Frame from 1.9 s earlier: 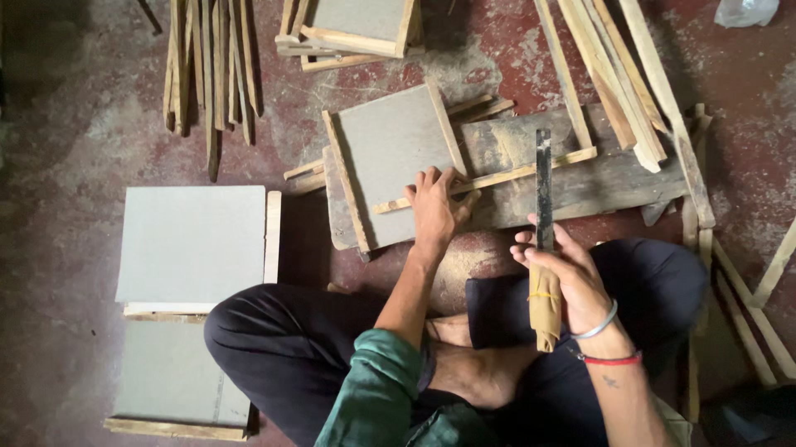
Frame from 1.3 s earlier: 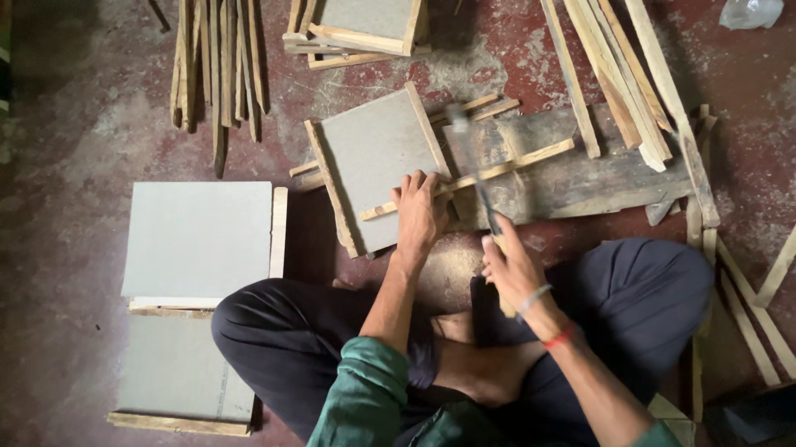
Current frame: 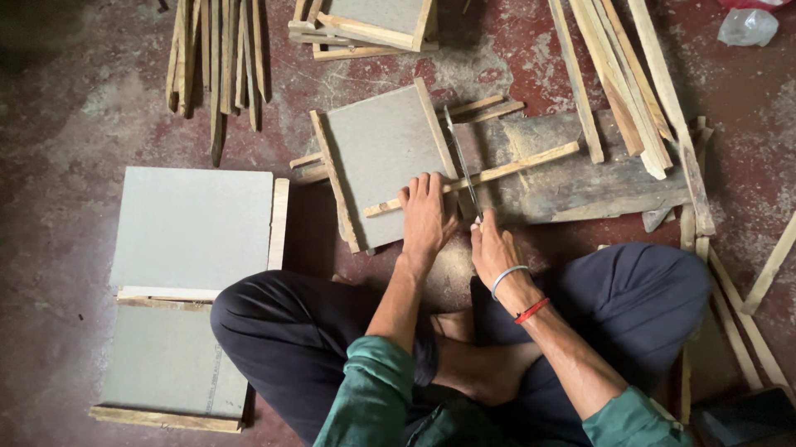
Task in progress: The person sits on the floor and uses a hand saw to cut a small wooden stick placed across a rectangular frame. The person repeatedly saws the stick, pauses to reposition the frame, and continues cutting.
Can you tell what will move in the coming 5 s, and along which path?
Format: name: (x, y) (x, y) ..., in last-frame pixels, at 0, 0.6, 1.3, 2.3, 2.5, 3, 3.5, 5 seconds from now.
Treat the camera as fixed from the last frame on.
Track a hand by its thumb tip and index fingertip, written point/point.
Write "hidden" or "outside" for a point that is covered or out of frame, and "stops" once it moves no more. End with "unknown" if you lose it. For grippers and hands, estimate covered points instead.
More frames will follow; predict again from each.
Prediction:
small hand saw with wrapped handle: (470, 189) (466, 191) (463, 190) (463, 199) (461, 182) (466, 185) (466, 171) (467, 185)
grey panel frame with wooden side rails: (386, 163) (379, 160) (375, 152) (379, 153) (380, 149) (381, 143) (381, 145) (372, 148)
left hand: (455, 193)/(442, 183) (448, 191)/(437, 189) (445, 195)/(439, 185) (440, 202)/(441, 184) (443, 195)/(442, 178) (446, 196)/(442, 183) (443, 202)/(444, 178) (439, 197)/(441, 172)
right hand: (474, 228)/(485, 219) (475, 234)/(481, 214) (463, 236)/(477, 222) (467, 237)/(478, 220) (467, 225)/(476, 220) (467, 221)/(478, 211) (464, 213)/(477, 201) (468, 219)/(479, 205)

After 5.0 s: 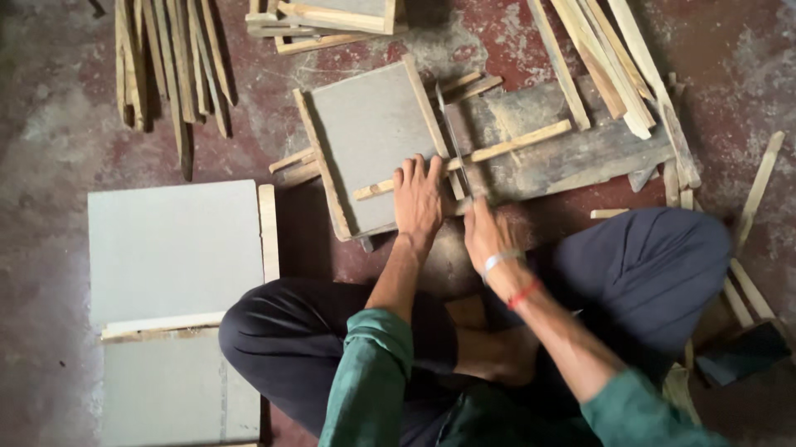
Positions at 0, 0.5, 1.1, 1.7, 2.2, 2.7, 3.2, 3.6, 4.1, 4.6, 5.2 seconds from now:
small hand saw with wrapped handle: (463, 170) (468, 178) (498, 173) (476, 171) (471, 172) (479, 172) (475, 151) (475, 147) (474, 146) (475, 160) (478, 158)
thin wooden stick: (463, 160) (467, 158) (473, 164) (475, 164) (474, 165) (478, 168) (478, 147) (477, 146) stops
grey panel frame with wooden side rails: (373, 147) (372, 143) (379, 155) (387, 159) (386, 155) (392, 148) (380, 140) stops
left hand: (435, 186)/(435, 160) (440, 186)/(438, 164) (437, 191)/(442, 170) (444, 180)/(442, 171) (441, 182)/(438, 170) (446, 182)/(444, 169) (439, 169)/(441, 150) (455, 162)/(443, 155) (460, 156)/(445, 157) stops
right hand: (469, 205)/(476, 188) (467, 214)/(473, 207) (495, 194)/(500, 198) (479, 196)/(485, 191) (476, 201)/(483, 196) (459, 206)/(479, 190) (467, 192)/(486, 173) (484, 176)/(490, 174) (481, 178)/(489, 171) (482, 178)/(487, 161) (486, 192)/(492, 183)

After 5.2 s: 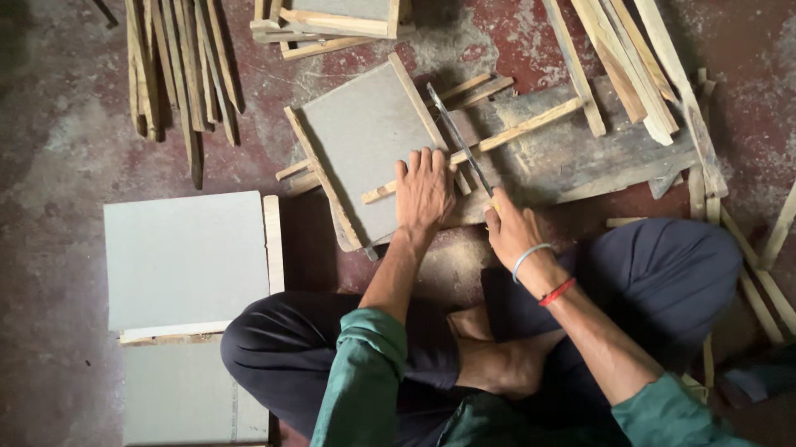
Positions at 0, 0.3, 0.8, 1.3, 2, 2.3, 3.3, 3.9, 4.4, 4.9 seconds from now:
small hand saw with wrapped handle: (476, 168) (466, 151) (474, 178) (467, 158) (475, 186) (473, 163) (469, 158) (471, 164) (479, 208) (464, 155)
thin wooden stick: (473, 150) (473, 151) (474, 162) (472, 152) (474, 167) (475, 158) (478, 167) (478, 169) (475, 172) (472, 162)
left hand: (454, 163)/(441, 163) (453, 168)/(441, 164) (454, 172)/(443, 168) (453, 172)/(442, 159) (455, 175)/(444, 168) (454, 177)/(443, 166) (452, 186)/(444, 175) stops
right hand: (484, 204)/(491, 194) (474, 191)/(484, 187) (475, 211)/(487, 197) (463, 203)/(471, 193) (477, 208)/(484, 182) (475, 205)/(484, 195) (470, 202)/(479, 192) (474, 201)/(477, 204) (474, 218)/(479, 198) (471, 206)/(477, 200)

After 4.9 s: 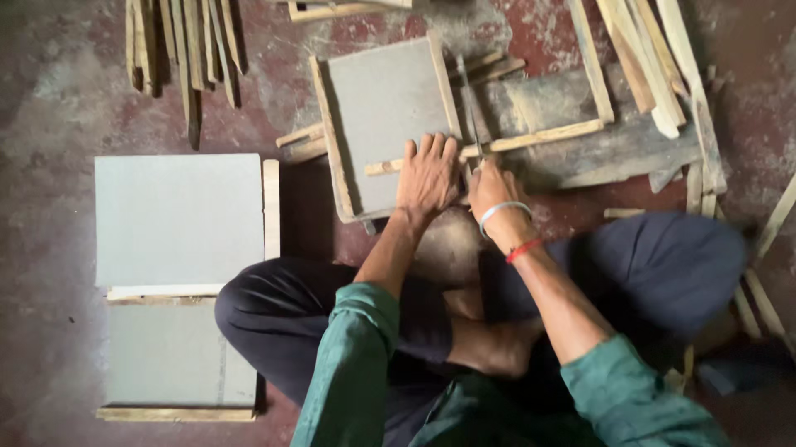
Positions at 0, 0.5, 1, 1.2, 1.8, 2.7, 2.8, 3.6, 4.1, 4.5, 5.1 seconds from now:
small hand saw with wrapped handle: (476, 140) (485, 173) (485, 170) (480, 151) (484, 163) (491, 203) (483, 194) (477, 133) (491, 187) (476, 164) (486, 183)
right hand: (479, 192)/(486, 187) (483, 210)/(492, 196) (485, 199)/(491, 196) (481, 189)/(487, 185) (481, 198)/(487, 192) (482, 217)/(493, 205) (479, 227)/(485, 225) (475, 191)/(481, 187) (484, 192)/(488, 176) (478, 199)/(484, 199) (482, 201)/(489, 186)

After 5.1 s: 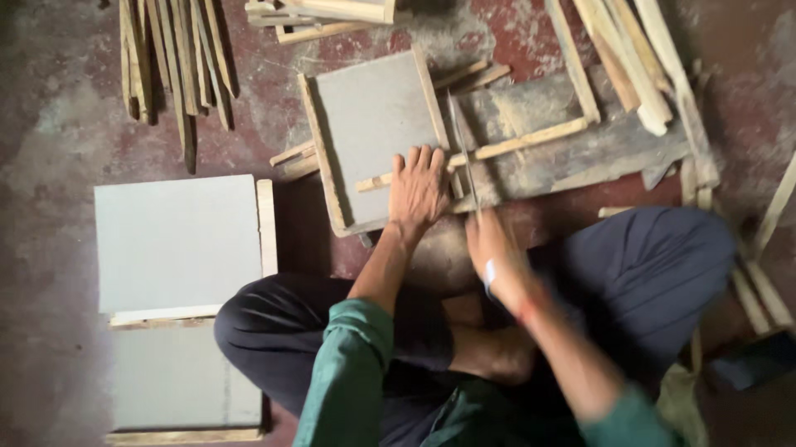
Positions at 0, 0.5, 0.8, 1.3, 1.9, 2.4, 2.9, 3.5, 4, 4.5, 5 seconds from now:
small hand saw with wrapped handle: (473, 186) (465, 163) (464, 155) (463, 151) (472, 172) (473, 183) (461, 148) (462, 143) (475, 198) (462, 139) (472, 179)
thin wooden stick: (471, 155) (469, 152) (470, 152) (471, 157) (473, 154) (472, 156) (468, 150) (470, 150) (468, 153) (469, 148) (463, 139)
grey panel frame with wooden side rails: (376, 139) (372, 134) (373, 135) (376, 138) (380, 134) (380, 132) (370, 134) (374, 134) (374, 135) (373, 128) (366, 125)
left hand: (447, 169)/(437, 162) (446, 172)/(439, 154) (449, 173)/(440, 157) (449, 174)/(440, 162) (447, 172)/(440, 163) (446, 187)/(440, 152) (444, 166)/(435, 159) (446, 169)/(437, 160) (445, 162)/(435, 152) (444, 172)/(437, 156) (438, 155)/(430, 148)
right hand: (469, 205)/(476, 189) (467, 196)/(472, 184) (468, 207)/(479, 186) (469, 198)/(476, 195) (468, 206)/(476, 196) (470, 212)/(479, 200) (467, 193)/(478, 196) (464, 188)/(474, 171) (470, 211)/(479, 201) (461, 192)/(469, 184) (464, 199)/(473, 198)

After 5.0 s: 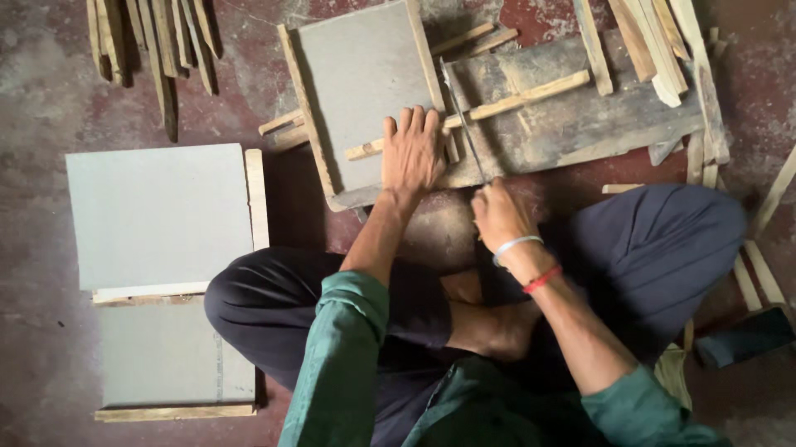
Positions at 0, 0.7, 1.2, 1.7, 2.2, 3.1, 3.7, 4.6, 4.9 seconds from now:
small hand saw with wrapped handle: (475, 159) (467, 146) (464, 141) (461, 116) (472, 162) (470, 159) (470, 169) (472, 168) (465, 157)
left hand: (440, 132)/(432, 124) (445, 139)/(435, 124) (442, 144)/(434, 126) (443, 149)/(434, 134) (445, 138)/(435, 124) (442, 136)/(432, 124) (442, 133)/(431, 120) (431, 145)/(428, 126) (434, 148)/(427, 130)
right hand: (466, 179)/(475, 179) (462, 177)/(476, 171) (463, 159)/(472, 147) (458, 160)/(467, 163) (465, 180)/(475, 170) (464, 185)/(470, 188) (460, 175)/(471, 160) (465, 196)/(473, 198) (458, 182)/(467, 155)

